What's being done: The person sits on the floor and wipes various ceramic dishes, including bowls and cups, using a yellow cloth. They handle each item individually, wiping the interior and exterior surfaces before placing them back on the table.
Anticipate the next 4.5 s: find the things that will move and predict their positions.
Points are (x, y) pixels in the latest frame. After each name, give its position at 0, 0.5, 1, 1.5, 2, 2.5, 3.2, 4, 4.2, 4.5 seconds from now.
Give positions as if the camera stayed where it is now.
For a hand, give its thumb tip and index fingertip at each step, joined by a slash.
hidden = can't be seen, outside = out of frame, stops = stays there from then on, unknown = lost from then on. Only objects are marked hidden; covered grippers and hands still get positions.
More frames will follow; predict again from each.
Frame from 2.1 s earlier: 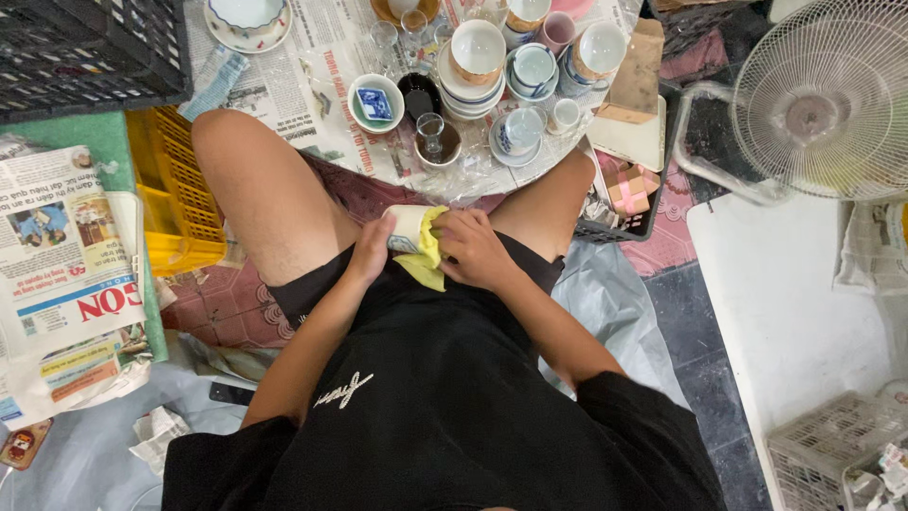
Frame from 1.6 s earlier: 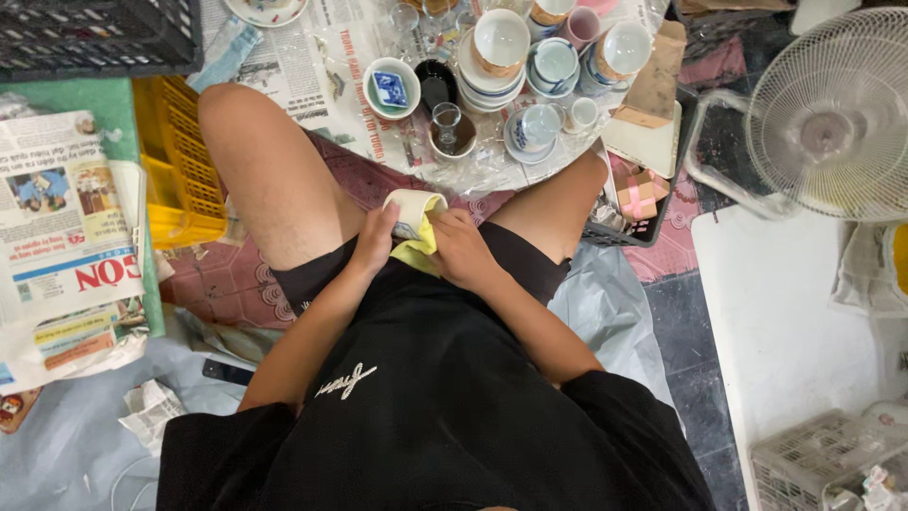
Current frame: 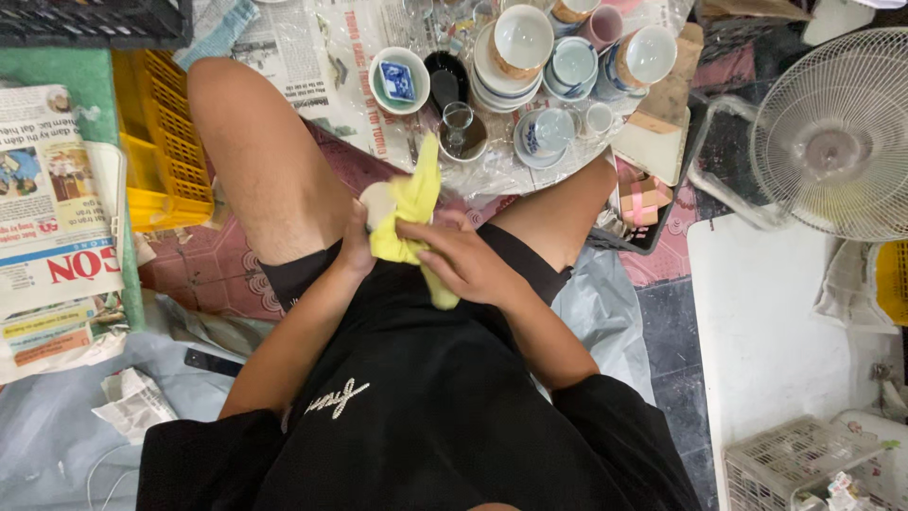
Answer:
white ceramic mug with blue print: (380, 204) (383, 189) (405, 207) (414, 208) (428, 216) (433, 208) (450, 208) (437, 210) stops
yellow cloth: (410, 217) (399, 232) (403, 253) (410, 258) (426, 260) (426, 249) (441, 243) (431, 243) stops
left hand: (352, 203)/(399, 188) (358, 185)/(407, 187) (386, 204)/(414, 207) (405, 219)/(411, 197) (393, 215)/(426, 187) (416, 208)/(430, 197) (410, 213)/(428, 214) (414, 219)/(425, 187) (420, 224)/(424, 184) (401, 200)/(425, 190)
right hand: (423, 256)/(404, 220) (428, 268)/(414, 210) (413, 258)/(416, 224) (411, 244)/(412, 222) (427, 249)/(421, 233) (432, 239)/(429, 228) (452, 234)/(450, 221) (439, 234)/(434, 220) (447, 236)/(443, 212) (444, 237)/(441, 215)

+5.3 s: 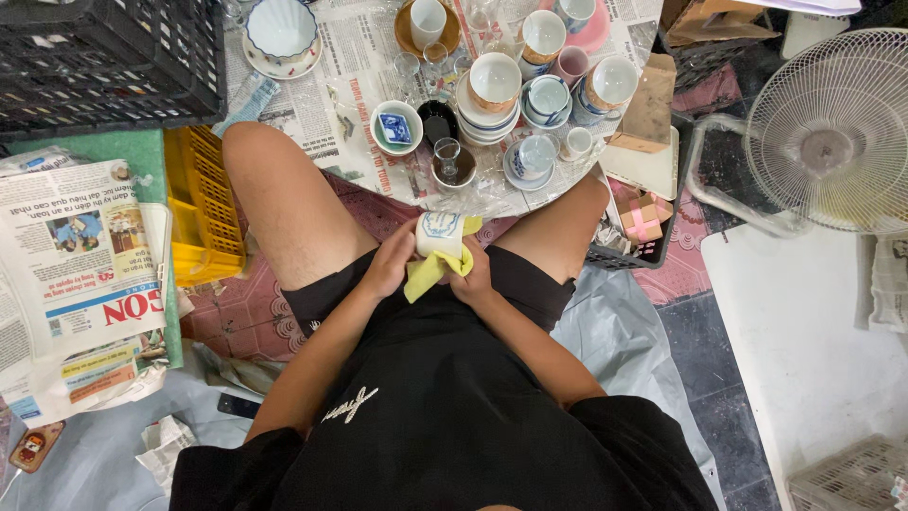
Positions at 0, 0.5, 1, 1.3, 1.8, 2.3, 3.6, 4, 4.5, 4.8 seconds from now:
yellow cloth: (436, 265) (433, 268) (439, 260) (434, 268) (454, 262) (436, 278) (439, 265) stops
left hand: (410, 234)/(427, 218) (406, 231)/(422, 236) (422, 241)/(427, 208) (410, 233)/(427, 223) (403, 230)/(425, 246) (411, 238)/(431, 232) (420, 237)/(428, 225) (427, 255)/(427, 211) (414, 230)/(430, 237) (419, 240)/(430, 233)
right hand: (442, 260)/(442, 241) (436, 264)/(434, 243) (444, 252)/(444, 238) (435, 261)/(435, 246) (459, 277)/(451, 250) (435, 278)/(426, 259) (437, 261)/(432, 245) stops

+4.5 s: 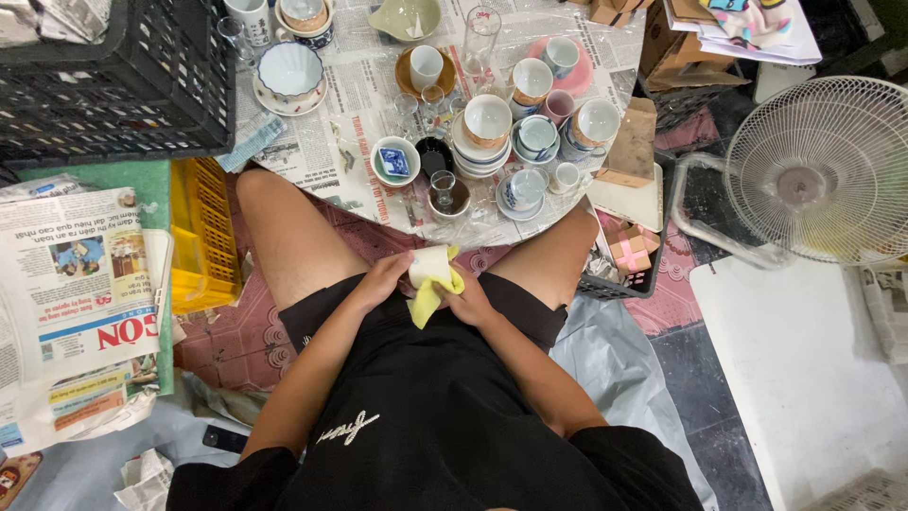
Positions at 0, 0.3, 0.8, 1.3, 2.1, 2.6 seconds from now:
white ceramic mug with blue print: (428, 265) (430, 265) (430, 263) (409, 282) (384, 294) (375, 296)
yellow cloth: (434, 292) (434, 291) (434, 287) (424, 298) (387, 263) (420, 255)
left hand: (408, 255)/(424, 262) (414, 265)/(423, 259) (424, 286)/(413, 241) (425, 306)/(421, 260) (407, 311)/(394, 253) (363, 317)/(391, 258)
right hand: (435, 285)/(431, 269) (436, 283)/(433, 271) (437, 281)/(435, 266) (425, 305)/(417, 286) (419, 318)/(404, 243) (468, 268)/(444, 246)

